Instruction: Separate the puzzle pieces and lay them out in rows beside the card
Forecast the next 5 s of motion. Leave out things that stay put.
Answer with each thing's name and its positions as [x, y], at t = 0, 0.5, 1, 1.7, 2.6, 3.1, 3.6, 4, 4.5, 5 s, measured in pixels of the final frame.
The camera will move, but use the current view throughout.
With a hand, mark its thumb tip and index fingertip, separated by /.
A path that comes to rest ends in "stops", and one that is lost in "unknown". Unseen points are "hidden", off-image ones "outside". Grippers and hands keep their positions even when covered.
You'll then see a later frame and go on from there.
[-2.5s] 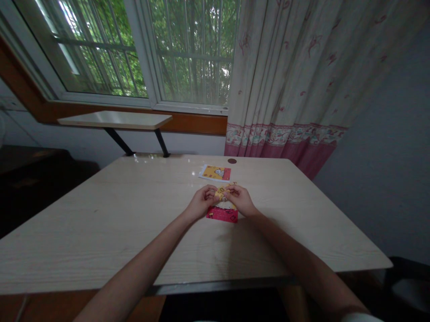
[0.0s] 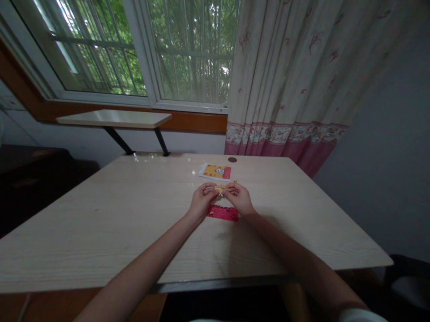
left hand: [220, 190]/[215, 186] [218, 190]/[213, 186] [219, 193]/[217, 187] [215, 189]/[214, 187] [222, 202]/[220, 201] [214, 193]/[213, 195] [221, 196]/[222, 192] [218, 197]/[219, 194] [220, 196]/[221, 193] [220, 194]/[219, 194]
right hand: [223, 191]/[224, 189] [224, 190]/[227, 188] [226, 187]/[229, 186] [226, 189]/[224, 188] [226, 202]/[226, 199] [225, 199]/[227, 199] [236, 193]/[240, 193] [239, 198]/[240, 198] [239, 193]/[240, 195] [232, 198]/[231, 198]

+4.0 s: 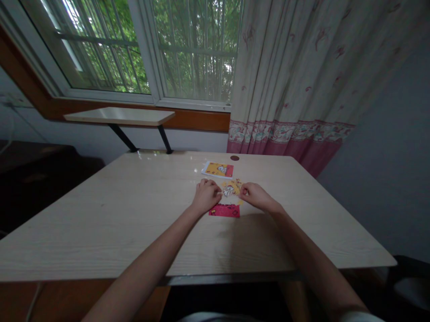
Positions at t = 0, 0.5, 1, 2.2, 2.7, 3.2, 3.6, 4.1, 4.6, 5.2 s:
pink puzzle section: [224, 210] [224, 210] [224, 210] [224, 210] [225, 212] [223, 209] [224, 206] [225, 201] [226, 198] [228, 196]
left hand: [221, 194]/[221, 192] [222, 194]/[223, 191] [223, 191]/[221, 192] [218, 206]/[218, 197] [221, 221]/[220, 208] [221, 216]/[227, 202] [220, 210]/[222, 206] [225, 204]/[226, 203] [226, 199]/[225, 197] [222, 202]/[227, 200]
right hand: [241, 196]/[242, 196] [241, 191]/[242, 193] [234, 196]/[233, 196] [233, 219]/[233, 205] [236, 218]/[232, 204] [230, 207]/[228, 199] [228, 201]/[228, 194] [227, 196]/[228, 189] [228, 189]/[228, 185] [229, 190]/[229, 185]

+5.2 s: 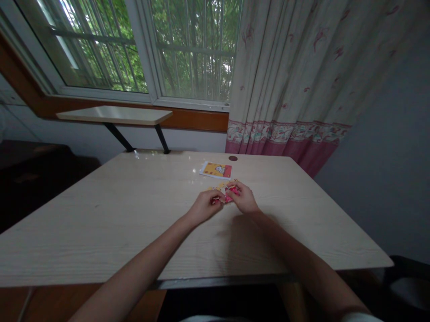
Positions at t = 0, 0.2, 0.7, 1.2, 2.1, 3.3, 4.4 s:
left hand: [220, 203]/[225, 202] [223, 198]/[223, 194] [219, 195]/[224, 190] [221, 193]/[224, 193] [224, 195]/[221, 192] [221, 193]/[220, 190] [224, 196]/[220, 193]

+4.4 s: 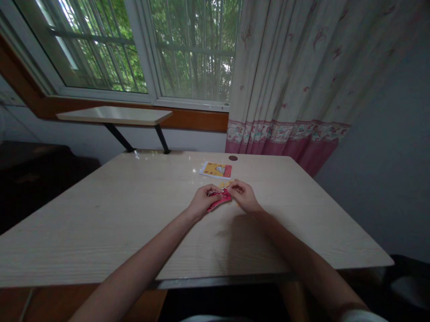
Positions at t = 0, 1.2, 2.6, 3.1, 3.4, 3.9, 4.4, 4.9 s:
left hand: [224, 196]/[220, 193] [223, 192]/[218, 190] [217, 193]/[213, 186] [223, 197]/[218, 190] [223, 194]/[218, 189] [224, 193]/[221, 190] [219, 192]/[218, 186] [217, 199]/[220, 186]
right hand: [227, 190]/[229, 191] [229, 188]/[229, 193] [223, 197]/[224, 197] [226, 191]/[225, 191] [226, 189]/[226, 191] [229, 188]/[229, 191] [233, 183]/[231, 183] [221, 198]/[219, 189]

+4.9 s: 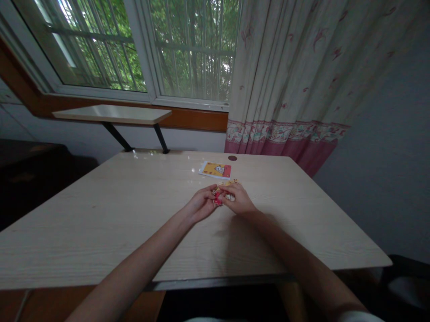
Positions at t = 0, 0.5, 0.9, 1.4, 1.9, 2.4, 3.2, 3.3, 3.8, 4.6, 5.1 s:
pink puzzle section: [218, 199] [222, 193] [222, 193] [221, 192] [220, 191] [221, 191] [216, 190] [218, 192] [225, 189] hidden hidden
pile of loose puzzle pieces: [228, 190] [228, 190] [228, 190] [228, 190] [228, 190] [228, 190] [228, 190] [228, 190] [228, 190] [225, 196] [227, 198]
left hand: [216, 200]/[219, 186] [221, 196]/[221, 188] [221, 193]/[219, 189] [221, 191]/[219, 188] [220, 190]/[218, 187] [218, 189]/[216, 186] [219, 191]/[215, 188] [220, 191]/[216, 190] [219, 189]/[217, 188] [223, 202]/[220, 188] [225, 192]/[229, 184]
right hand: [220, 198]/[218, 189] [225, 191]/[228, 191] [225, 190]/[226, 191] [225, 189]/[226, 187] [225, 188]/[225, 188] [229, 185]/[229, 189] [224, 192]/[223, 191] [223, 193]/[223, 193] [230, 189]/[230, 193] [227, 195]/[225, 187] [222, 218]/[229, 186]

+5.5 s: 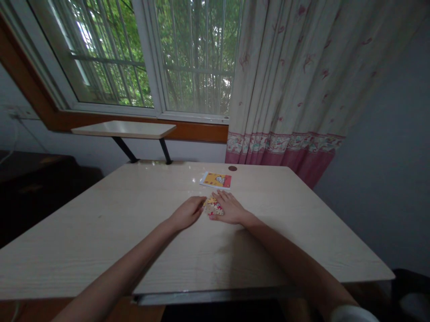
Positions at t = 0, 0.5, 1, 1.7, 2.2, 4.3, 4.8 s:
pile of loose puzzle pieces: [214, 206] [181, 209] [131, 217] [144, 212] [143, 216] stops
yellow and pink picture card: [216, 180] [216, 180] [216, 180] [216, 180] [217, 180] [152, 190] [152, 190]
left hand: [203, 209]/[209, 199] [175, 210]/[182, 203] [127, 219]/[134, 212] [136, 210]/[144, 206] [230, 194]/[228, 188] unknown
right hand: [210, 220]/[214, 194] [175, 220]/[179, 197] [118, 225]/[134, 204] [194, 199]/[192, 197] [248, 197]/[245, 197] unknown

